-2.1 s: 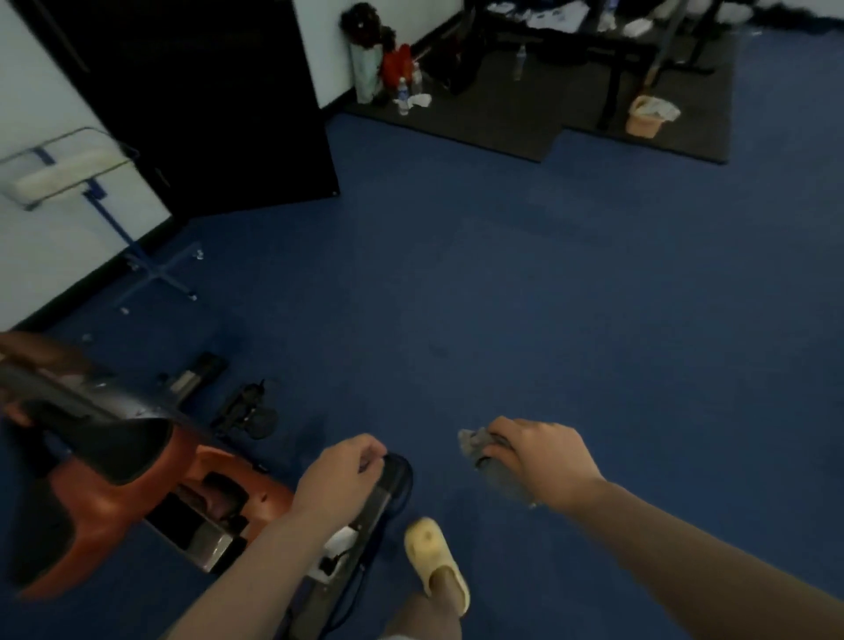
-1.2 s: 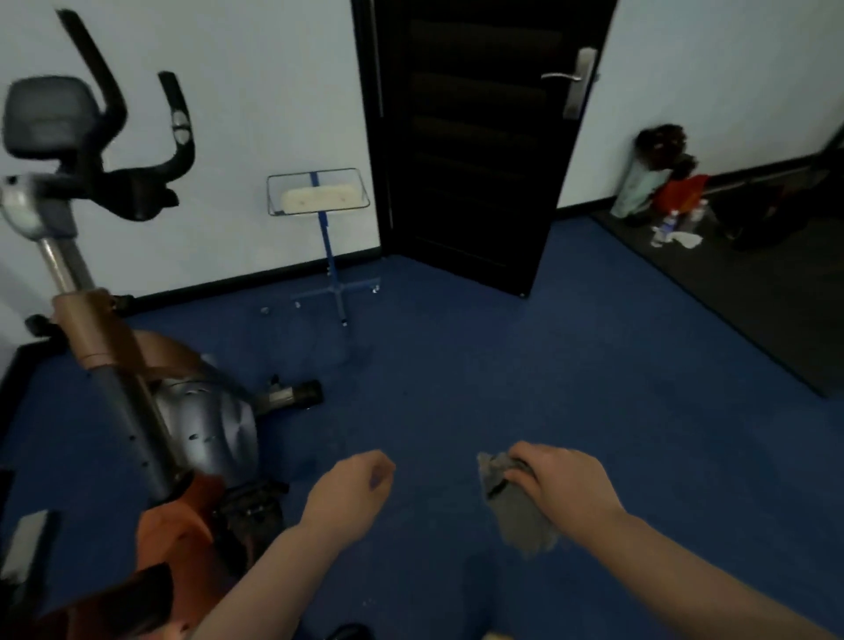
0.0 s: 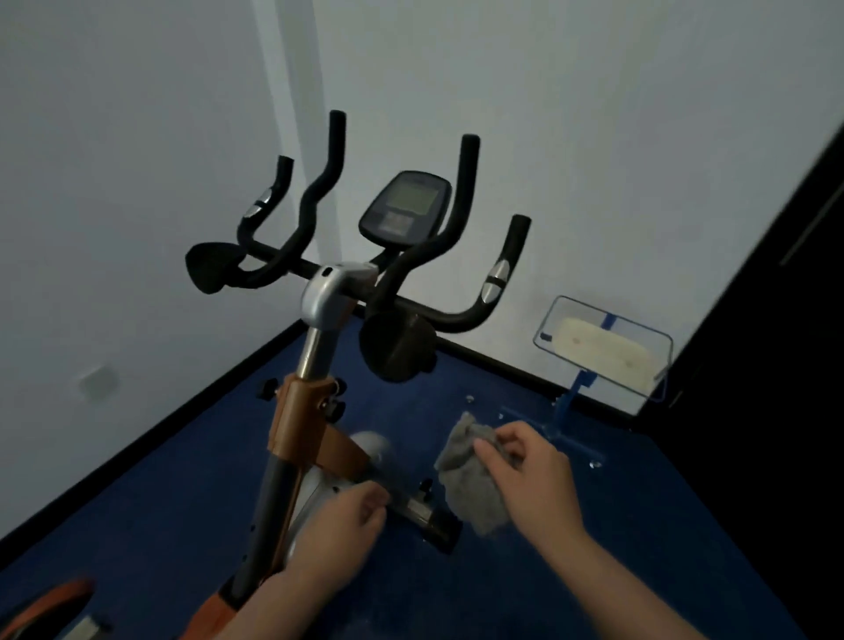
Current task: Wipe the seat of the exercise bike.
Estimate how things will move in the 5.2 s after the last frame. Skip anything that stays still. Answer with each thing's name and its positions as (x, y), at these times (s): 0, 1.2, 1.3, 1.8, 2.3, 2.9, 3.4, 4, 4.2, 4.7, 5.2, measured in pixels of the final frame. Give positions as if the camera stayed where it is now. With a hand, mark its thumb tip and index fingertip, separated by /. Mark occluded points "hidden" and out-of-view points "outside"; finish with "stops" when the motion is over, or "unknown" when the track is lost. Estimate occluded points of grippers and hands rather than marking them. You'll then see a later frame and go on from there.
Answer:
gray cleaning cloth: (471, 475) (409, 331) (407, 325) (407, 323) (410, 328) (419, 331) (414, 327) (388, 316) (399, 331) (387, 316) (396, 318)
left hand: (386, 504)/(398, 497) (366, 313)/(387, 305) (366, 314)/(388, 307) (368, 314)/(388, 311) (368, 315)/(388, 313) (367, 315)/(388, 313) (366, 316)/(389, 308) (362, 322)/(374, 300) (362, 326)/(381, 307) (361, 325)/(372, 299) (363, 304)/(386, 321)
right hand: (476, 440)/(485, 449) (407, 333)/(415, 301) (406, 317)/(407, 295) (407, 310)/(404, 294) (408, 327)/(415, 303) (411, 338)/(422, 311) (413, 338)/(415, 322) (387, 334)/(385, 322) (399, 365)/(391, 356) (387, 331)/(385, 325) (403, 327)/(395, 318)

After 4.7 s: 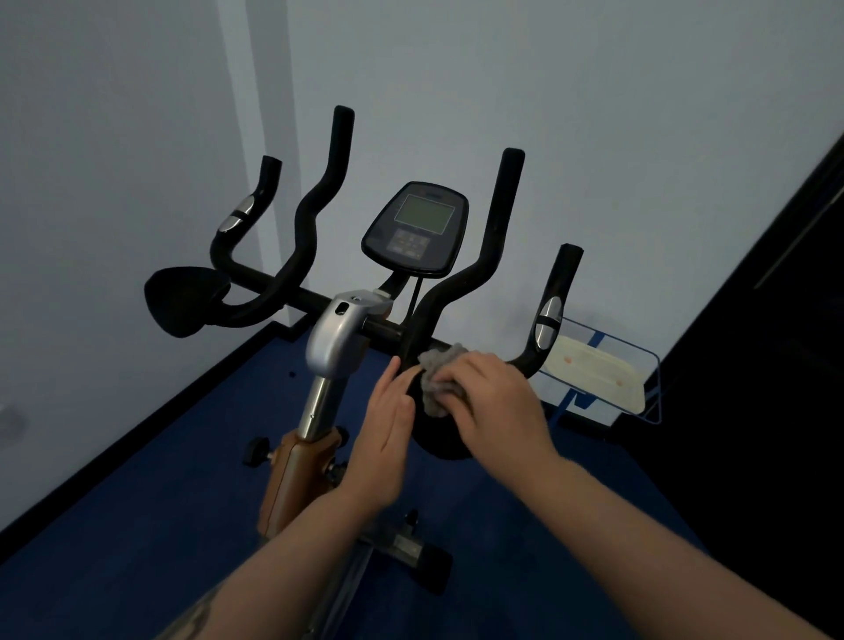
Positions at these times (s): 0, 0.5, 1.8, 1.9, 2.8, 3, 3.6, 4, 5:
gray cleaning cloth: (440, 377) (452, 380) (456, 378) (455, 394) (455, 395) (467, 409) (451, 389) (449, 391) (421, 401)
left hand: (412, 393)/(426, 358) (413, 364)/(432, 380) (414, 371)/(426, 383) (413, 370)/(426, 382) (410, 370)/(424, 381) (410, 371)/(425, 381) (411, 370)/(424, 382) (411, 369)/(425, 380) (406, 422)/(406, 419)
right hand: (442, 398)/(439, 390) (463, 392)/(451, 380) (455, 373)/(458, 383) (452, 366)/(452, 394) (467, 358)/(474, 368) (477, 386)/(486, 398) (469, 359)/(476, 365) (467, 367)/(472, 368) (404, 371)/(409, 374)

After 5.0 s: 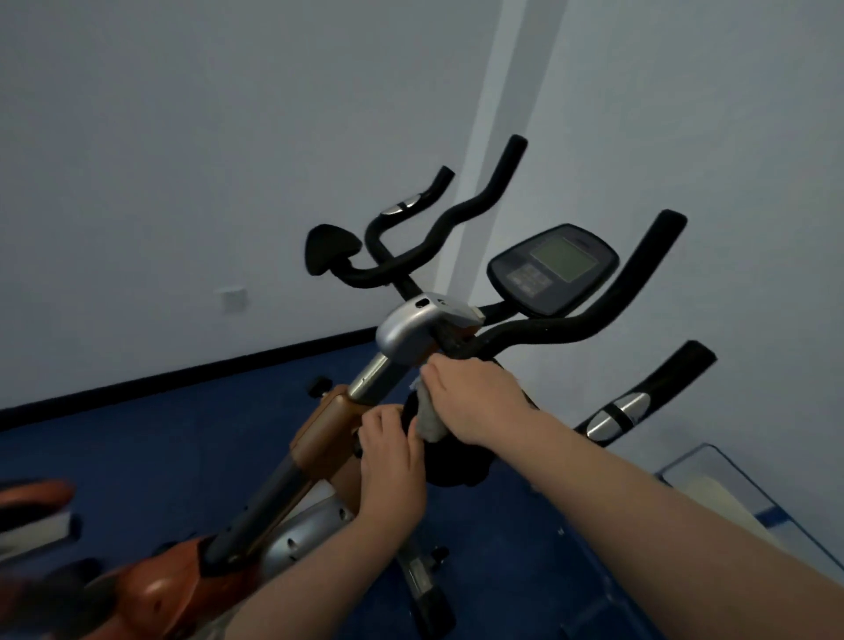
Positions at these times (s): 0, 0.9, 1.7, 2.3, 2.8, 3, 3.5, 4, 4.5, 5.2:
gray cleaning cloth: (429, 409) (433, 412) (466, 437) (454, 459) (414, 461) (422, 452) (417, 463) (414, 449) (419, 476) (418, 488)
left hand: (411, 422)/(413, 420) (405, 399)/(417, 396) (437, 386)/(442, 395) (428, 390)/(444, 406) (422, 393)/(429, 418) (422, 393)/(432, 416) (420, 393)/(412, 420) (418, 396)/(411, 424) (418, 394)/(414, 421) (418, 393)/(422, 418)
right hand: (427, 373)/(433, 381) (441, 364)/(449, 389) (484, 416)/(502, 425) (458, 453)/(496, 455) (446, 458)/(457, 489) (435, 446)/(443, 479) (446, 451)/(455, 486) (439, 439)/(454, 476) (447, 449)/(479, 496) (470, 435)/(478, 464)

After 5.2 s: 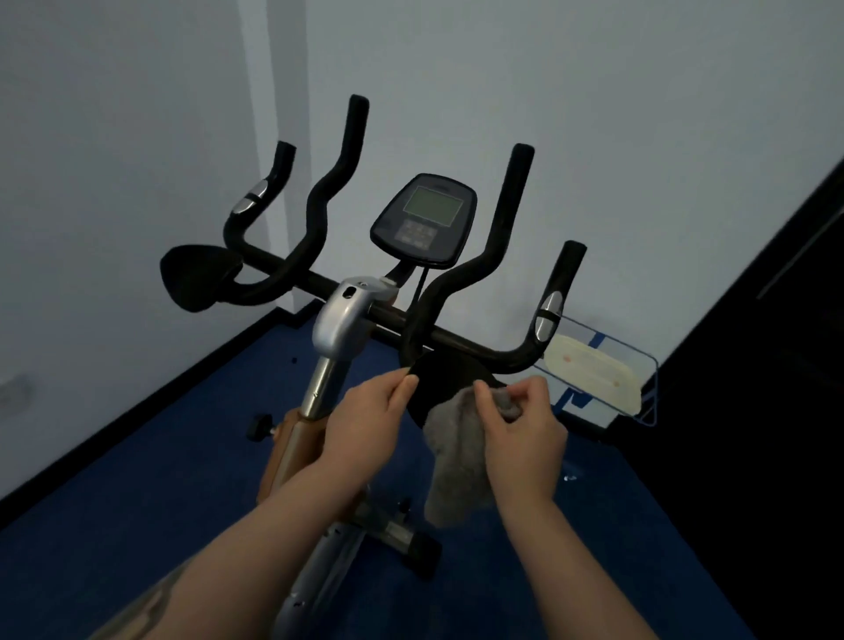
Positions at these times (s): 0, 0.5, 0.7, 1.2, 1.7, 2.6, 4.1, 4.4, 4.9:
gray cleaning cloth: (462, 449) (468, 418) (475, 414) (456, 373) (449, 378) (428, 391) (466, 384) (471, 424) (451, 432)
left hand: (412, 374)/(422, 393) (414, 375)/(432, 367) (415, 375)/(431, 366) (412, 378)/(428, 372) (419, 375)/(429, 383) (424, 411)/(431, 401) (416, 371)/(429, 343) stops
right hand: (480, 383)/(499, 401) (447, 355)/(481, 361) (452, 341)/(486, 356) (451, 356)/(452, 339) (449, 347)/(457, 356) (401, 376)/(415, 380) (481, 370)/(482, 365) (473, 410)/(505, 406) (454, 410)/(476, 429)

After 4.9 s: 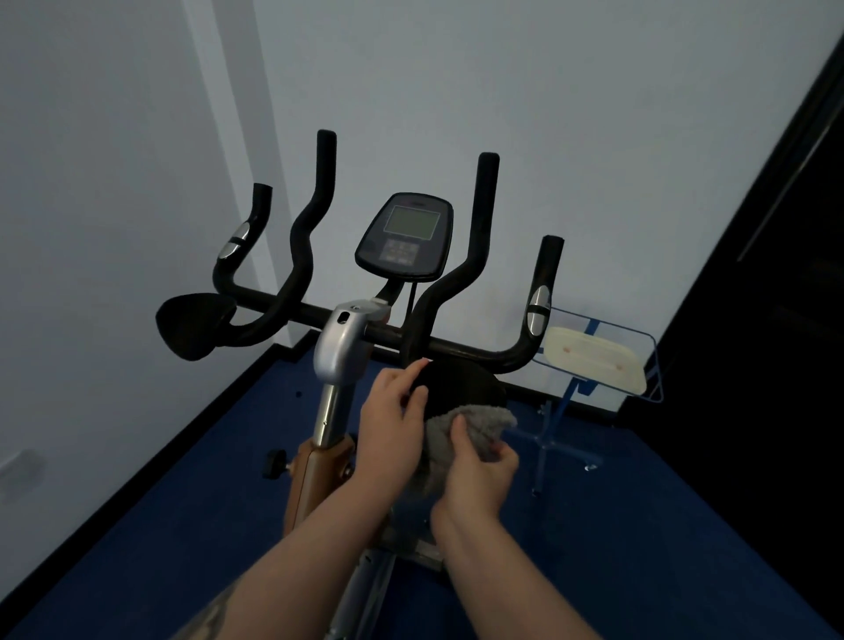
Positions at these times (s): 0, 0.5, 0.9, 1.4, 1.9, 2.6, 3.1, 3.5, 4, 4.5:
gray cleaning cloth: (462, 438) (462, 446) (499, 446) (525, 418) (513, 300) (486, 354) (466, 356) (499, 338) (481, 357) (455, 356)
left hand: (420, 382)/(425, 351) (420, 383)/(425, 351) (420, 386)/(425, 355) (426, 389)/(427, 356) (467, 354)/(478, 346) (440, 364)/(435, 357) (442, 370)/(437, 355) (442, 368)/(437, 357) (443, 367)/(440, 355) (450, 356)/(445, 356)
right hand: (462, 416)/(486, 432) (453, 418)/(477, 420) (488, 418)/(522, 416) (500, 411)/(521, 388) (512, 307)/(514, 298) (490, 361)/(457, 332) (474, 357)/(442, 334) (488, 321)/(484, 323) (466, 349)/(470, 334) (465, 353)/(450, 341)

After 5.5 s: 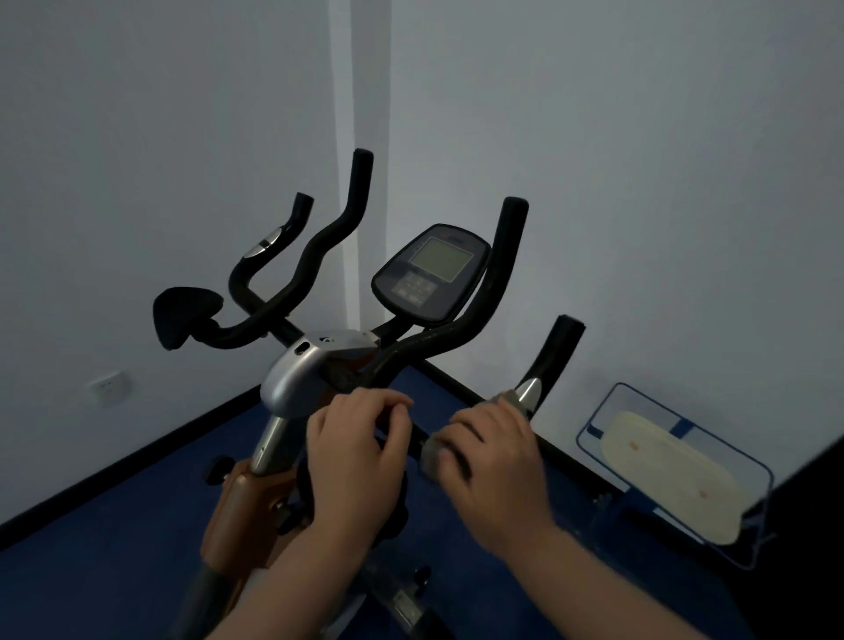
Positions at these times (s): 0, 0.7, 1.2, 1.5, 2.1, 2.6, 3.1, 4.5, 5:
gray cleaning cloth: (446, 446) (511, 402) (467, 461) (416, 447) (402, 431) (402, 427) (463, 452) (565, 296) (570, 311)
left hand: (399, 407)/(410, 408) (430, 397)/(438, 407) (356, 420)/(358, 416) (353, 418)/(337, 431) (349, 417)/(344, 432) (350, 421)/(344, 428) (400, 420)/(404, 400) (445, 410)/(445, 416) (444, 409)/(443, 415)
right hand: (445, 443)/(443, 442) (519, 374)/(513, 367) (484, 481)/(473, 428) (423, 448)/(418, 424) (394, 433)/(416, 425) (395, 436)/(411, 415) (467, 471)/(465, 431) (568, 287)/(569, 281) (546, 328)/(590, 295)

